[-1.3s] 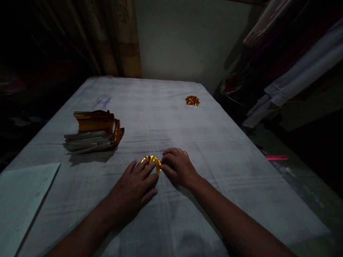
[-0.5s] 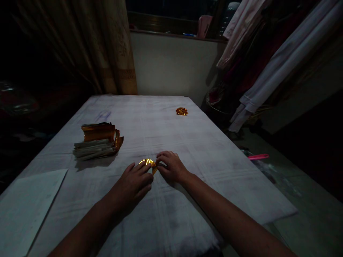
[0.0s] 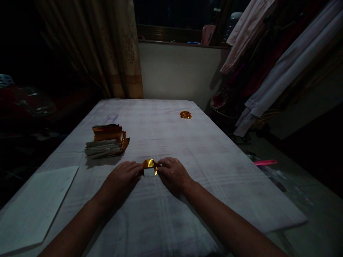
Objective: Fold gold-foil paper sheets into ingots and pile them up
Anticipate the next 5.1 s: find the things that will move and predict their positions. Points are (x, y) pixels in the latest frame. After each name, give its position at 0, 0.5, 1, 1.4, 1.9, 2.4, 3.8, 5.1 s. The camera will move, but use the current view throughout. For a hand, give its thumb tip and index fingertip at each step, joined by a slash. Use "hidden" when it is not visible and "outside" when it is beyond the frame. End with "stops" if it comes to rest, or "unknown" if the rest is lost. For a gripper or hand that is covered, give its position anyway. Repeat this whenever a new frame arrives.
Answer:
left hand: (139, 175)/(144, 168) (139, 173)/(142, 175) (141, 172)/(139, 175) (141, 172)/(140, 175) (143, 174)/(146, 172) (141, 171)/(142, 171) (141, 172)/(148, 166) (143, 169)/(145, 168)
right hand: (159, 173)/(156, 172) (158, 173)/(157, 172) (158, 171)/(157, 172) (158, 170)/(157, 172) (160, 169)/(159, 171) (158, 166)/(158, 168) (147, 177)/(146, 162) (156, 171)/(155, 160)

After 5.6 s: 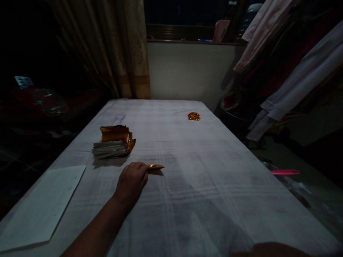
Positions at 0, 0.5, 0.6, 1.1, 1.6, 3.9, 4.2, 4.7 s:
folded gold-foil paper ingot: (155, 167) (156, 166) (155, 165) (156, 165) (155, 168) hidden (195, 125) (196, 122)
left hand: (145, 171)/(148, 170) (147, 169)/(149, 167) (147, 169)/(149, 167) (147, 168)/(149, 166) (147, 168)/(147, 173) (137, 157)/(139, 161) (137, 154)/(137, 161) (137, 153)/(137, 163)

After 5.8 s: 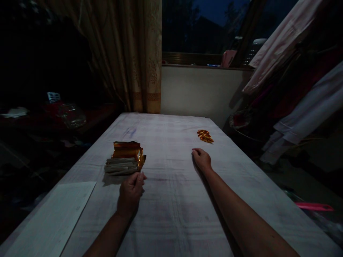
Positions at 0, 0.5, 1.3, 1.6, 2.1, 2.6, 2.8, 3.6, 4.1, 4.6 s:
gold-foil sheet with white back: hidden (128, 149) (128, 149) (131, 148) (161, 162) (174, 179) (174, 179) (181, 184) (177, 184) (177, 185)
left hand: (142, 173)/(144, 181) (103, 168)/(110, 171) (102, 167)/(101, 160) (105, 167)/(104, 159) (118, 169)/(116, 159) (162, 195)/(168, 186) (164, 202)/(166, 182) (167, 197)/(167, 202) (159, 191)/(162, 185) (168, 206)/(173, 193)
right hand: (194, 151)/(191, 151) (144, 151)/(146, 147) (140, 147)/(140, 147) (145, 149)/(143, 147) (169, 156)/(167, 157) (192, 173)/(187, 169) (185, 197)/(182, 185) (196, 171)/(194, 177) (190, 173)/(188, 174) (191, 173)/(190, 164)

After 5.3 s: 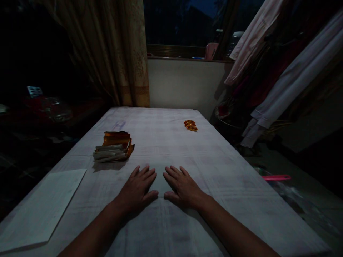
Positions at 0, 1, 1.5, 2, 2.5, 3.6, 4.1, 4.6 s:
gold-foil sheet with white back: (160, 180) (162, 176) (161, 182) (162, 180) (162, 180) (163, 171) stops
left hand: (156, 193)/(158, 175) (155, 185)/(156, 188) (150, 179)/(152, 171) (162, 197)/(166, 179) (154, 184)/(158, 178) (158, 164)/(153, 166) (155, 163)/(151, 167) (154, 162)/(151, 166)
right hand: (164, 196)/(162, 174) (166, 197)/(165, 180) (173, 175)/(172, 180) (170, 173)/(171, 177) (169, 175)/(169, 170) (169, 164)/(172, 171) (170, 164)/(169, 165) (172, 163)/(170, 167)

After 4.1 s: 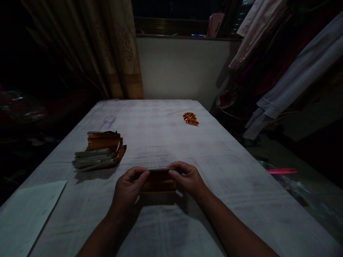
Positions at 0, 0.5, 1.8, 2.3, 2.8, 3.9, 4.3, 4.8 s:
left hand: (150, 172)/(146, 175) (149, 171)/(146, 175) (146, 174)/(145, 174) (149, 178)/(148, 177) (153, 183)/(148, 178) (152, 190)/(148, 178) (152, 190)/(149, 178) (160, 189)/(153, 175)
right hand: (169, 172)/(167, 172) (170, 171)/(169, 174) (168, 171)/(167, 172) (167, 171)/(165, 173) (161, 183)/(165, 176) (175, 190)/(164, 174) (165, 181)/(162, 181) (167, 186)/(165, 177)

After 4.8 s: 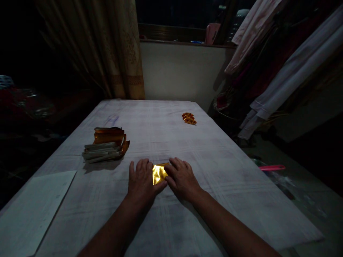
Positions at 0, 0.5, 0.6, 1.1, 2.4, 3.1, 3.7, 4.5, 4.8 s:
left hand: (161, 179)/(154, 167) (150, 182)/(150, 168) (148, 182)/(149, 168) (142, 183)/(148, 169) (160, 206)/(159, 183) (150, 204)/(151, 185) (151, 183)/(151, 186) (150, 178)/(147, 182) (149, 175)/(145, 181)
right hand: (167, 177)/(164, 169) (167, 176)/(164, 169) (167, 176)/(164, 169) (167, 176)/(164, 167) (172, 202)/(167, 181) (158, 203)/(155, 184) (169, 186)/(168, 184) (170, 173)/(170, 177) (170, 172)/(172, 176)

